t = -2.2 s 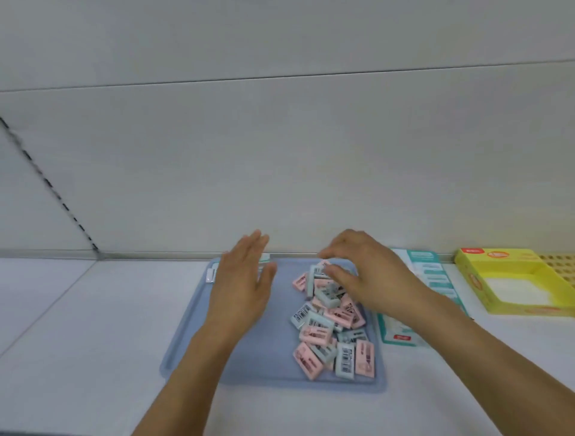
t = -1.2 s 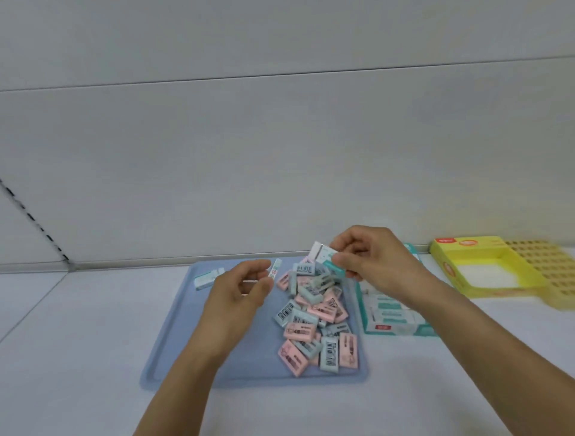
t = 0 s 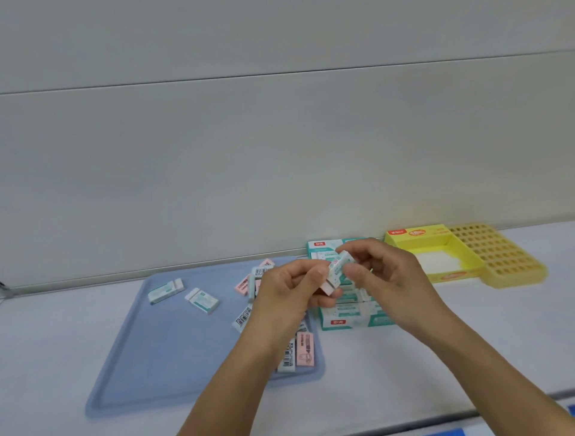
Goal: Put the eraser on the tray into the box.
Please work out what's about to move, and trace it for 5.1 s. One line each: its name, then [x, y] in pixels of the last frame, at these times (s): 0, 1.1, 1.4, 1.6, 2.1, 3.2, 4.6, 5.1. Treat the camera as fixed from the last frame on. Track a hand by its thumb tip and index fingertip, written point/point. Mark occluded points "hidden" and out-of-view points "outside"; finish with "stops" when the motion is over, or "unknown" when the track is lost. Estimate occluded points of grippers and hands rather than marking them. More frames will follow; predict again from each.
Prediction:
white and teal eraser: [166, 290] [172, 287] [156, 301] [158, 290] [246, 275] [381, 287] hidden hidden
white and teal eraser: [202, 300] [202, 300] [197, 298] [199, 291] [344, 307] hidden hidden hidden
teal eraser box: [350, 288] [350, 288] [350, 288] [350, 288] [350, 288] [350, 288] [366, 274] [428, 268]
yellow cardboard box: [435, 253] [435, 253] [435, 253] [435, 253] [435, 253] [435, 253] [436, 247] [450, 222]
left hand: [323, 265]/[333, 266] [168, 302]/[172, 283] [161, 302]/[161, 288] [160, 285]/[168, 276] [242, 272]/[256, 268] [362, 324]/[369, 296] [409, 314]/[355, 260] [461, 281]/[421, 259]
right hand: [342, 267]/[336, 254] [236, 280]/[240, 276] [203, 298]/[207, 288] [209, 287]/[214, 288] [354, 301]/[349, 301] [393, 287]/[384, 281] [448, 274]/[441, 276] [456, 253]/[437, 247]

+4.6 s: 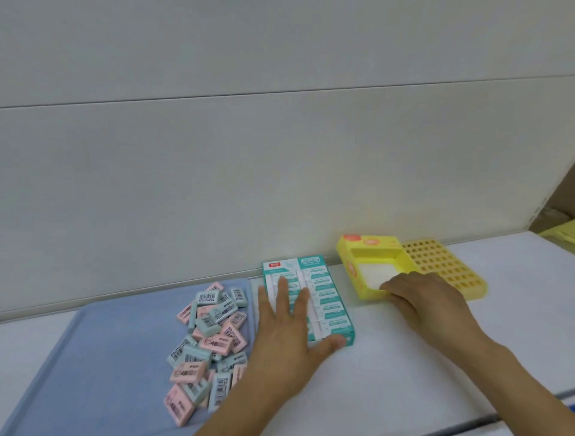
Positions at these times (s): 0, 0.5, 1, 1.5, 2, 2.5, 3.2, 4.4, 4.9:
teal eraser box: [307, 298] [369, 290] stops
yellow cardboard box: [379, 267] [382, 245] [301, 317] [280, 320] stops
light blue eraser: hidden hidden hidden [226, 307] [279, 283] [270, 300] hidden hidden hidden
light blue eraser: hidden hidden hidden hidden [227, 299] [240, 301] [262, 295] hidden hidden
left hand: [348, 339]/[302, 282] [400, 303]/[368, 278] [195, 322]/[214, 291] [203, 320]/[221, 304] [218, 298]/[229, 297] [235, 305]/[241, 294] [244, 289]/[249, 275] [202, 300]/[213, 286] [177, 292]/[179, 292]
right hand: [392, 294]/[386, 296] [392, 275]/[376, 269] [259, 301]/[266, 310] [222, 306]/[221, 298] [286, 279]/[281, 279] [276, 290]/[279, 292] [267, 299]/[262, 284] [228, 284]/[216, 275] [233, 280]/[226, 269]

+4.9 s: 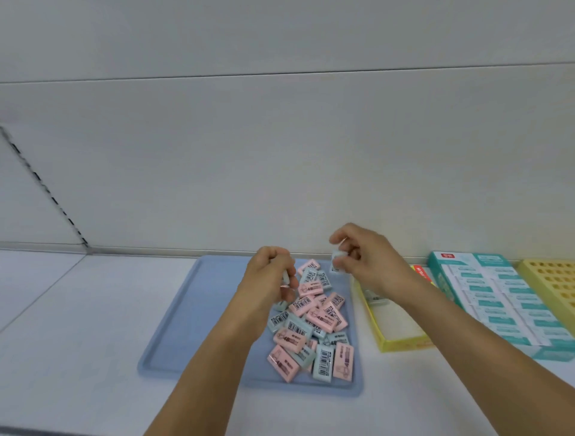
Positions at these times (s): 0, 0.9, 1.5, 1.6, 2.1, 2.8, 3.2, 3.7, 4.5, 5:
light blue eraser: [339, 263] [410, 324] [392, 308] [391, 312] [392, 309] stops
light blue eraser: [285, 279] [333, 285] [344, 291] [347, 293] [360, 298] [370, 292] [376, 284] [390, 289] [396, 304] [392, 327]
left hand: [289, 261]/[292, 261] [355, 284]/[356, 280] [368, 287]/[363, 280] [372, 292]/[366, 281] [388, 311]/[370, 279] [360, 294]/[356, 240] [377, 300]/[373, 271] [380, 292]/[380, 277] [401, 325]/[374, 274] [402, 338]/[378, 287]
right hand: [338, 261]/[334, 249] [388, 289]/[380, 291] [382, 309]/[379, 299] [382, 315]/[380, 300] [387, 316]/[386, 301] [374, 276]/[374, 285] [389, 288]/[391, 277] [395, 288]/[380, 270] [405, 312]/[401, 301] [393, 319]/[393, 313]

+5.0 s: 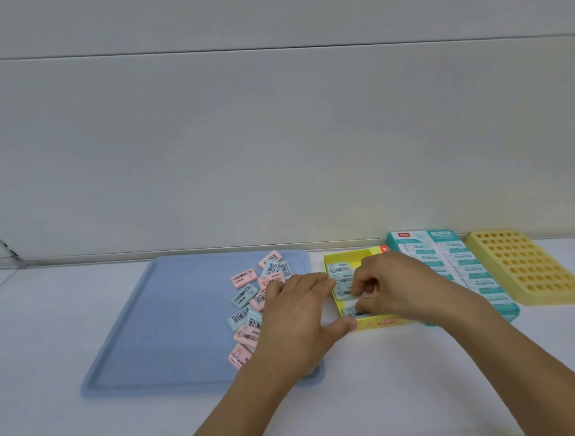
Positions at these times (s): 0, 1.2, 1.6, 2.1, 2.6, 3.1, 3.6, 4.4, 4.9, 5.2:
light blue eraser: hidden hidden hidden [286, 254] [317, 258] [354, 311] [350, 315] [355, 313] stops
light blue eraser: hidden hidden hidden [251, 279] [290, 300] [327, 319] [325, 319] [337, 287] stops
left hand: [359, 321]/[338, 272] [266, 257]/[252, 271] [281, 272]/[260, 277] [266, 249]/[269, 267] [307, 269]/[311, 268] [357, 317]/[349, 292] [359, 313]/[347, 293] [333, 290]/[330, 250] [320, 262]/[339, 283] [316, 265]/[329, 274]
right hand: [353, 303]/[353, 296] [348, 292]/[357, 295] [283, 265]/[293, 248] [294, 257]/[298, 255] [328, 263]/[325, 245] [359, 306]/[359, 306] [357, 306]/[355, 306] [341, 292]/[326, 273] [343, 274]/[339, 282] [337, 289]/[337, 287]

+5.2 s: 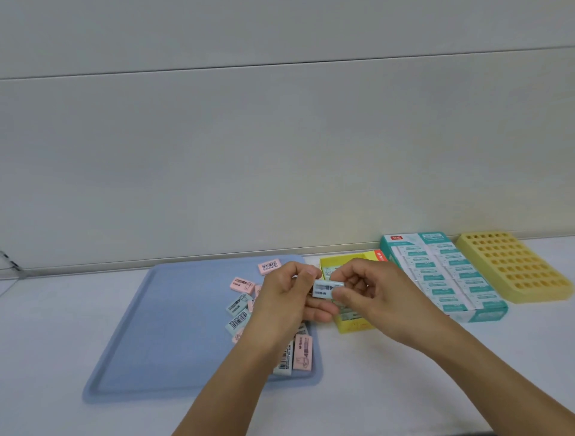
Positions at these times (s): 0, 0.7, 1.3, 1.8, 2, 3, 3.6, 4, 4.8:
light blue eraser: [328, 289] [335, 294] [341, 298] stops
pink eraser: [270, 266] [270, 265] [262, 260] [288, 253] [294, 261] hidden [313, 269] stops
pink eraser: [294, 290] [294, 290] [300, 248] [328, 256] [338, 252] [351, 266] [349, 269] [346, 271] hidden
left hand: [311, 268]/[324, 276] [270, 270]/[269, 256] [273, 242]/[278, 241] [314, 233]/[320, 253] [328, 255]/[330, 253] [324, 270]/[317, 260] [324, 267]/[316, 256] [324, 267]/[316, 257] [282, 212]/[299, 213]
right hand: [332, 290]/[331, 288] [295, 277]/[276, 273] [307, 253]/[294, 252] [323, 252]/[322, 240] [342, 239]/[342, 240] [356, 257]/[350, 253] [363, 256]/[354, 257] [380, 293]/[371, 290] [310, 260]/[307, 256]

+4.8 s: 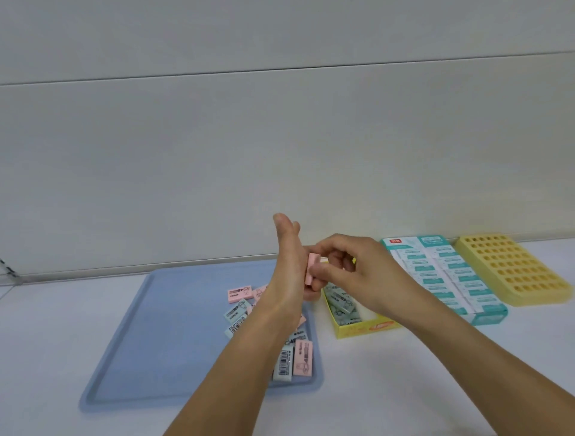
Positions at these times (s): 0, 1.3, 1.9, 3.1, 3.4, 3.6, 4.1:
pink eraser: [313, 269] [355, 284] hidden [354, 284] [354, 284] hidden hidden
pink eraser: [239, 293] [239, 293] hidden [326, 309] [325, 296] [324, 275] [354, 264]
pink eraser: [261, 291] [261, 291] hidden [359, 295] [358, 295] [361, 295] hidden
left hand: [282, 217]/[298, 217] [331, 282]/[326, 271] [285, 255]/[288, 239] [333, 288]/[335, 280] [326, 283]/[330, 274] [321, 273]/[324, 257] [342, 264]/[339, 261]
right hand: [309, 265]/[307, 260] [366, 286]/[363, 283] [343, 267]/[338, 274] [363, 283]/[362, 283] [358, 293]/[357, 287] [345, 276]/[347, 278] [351, 269]/[352, 258]

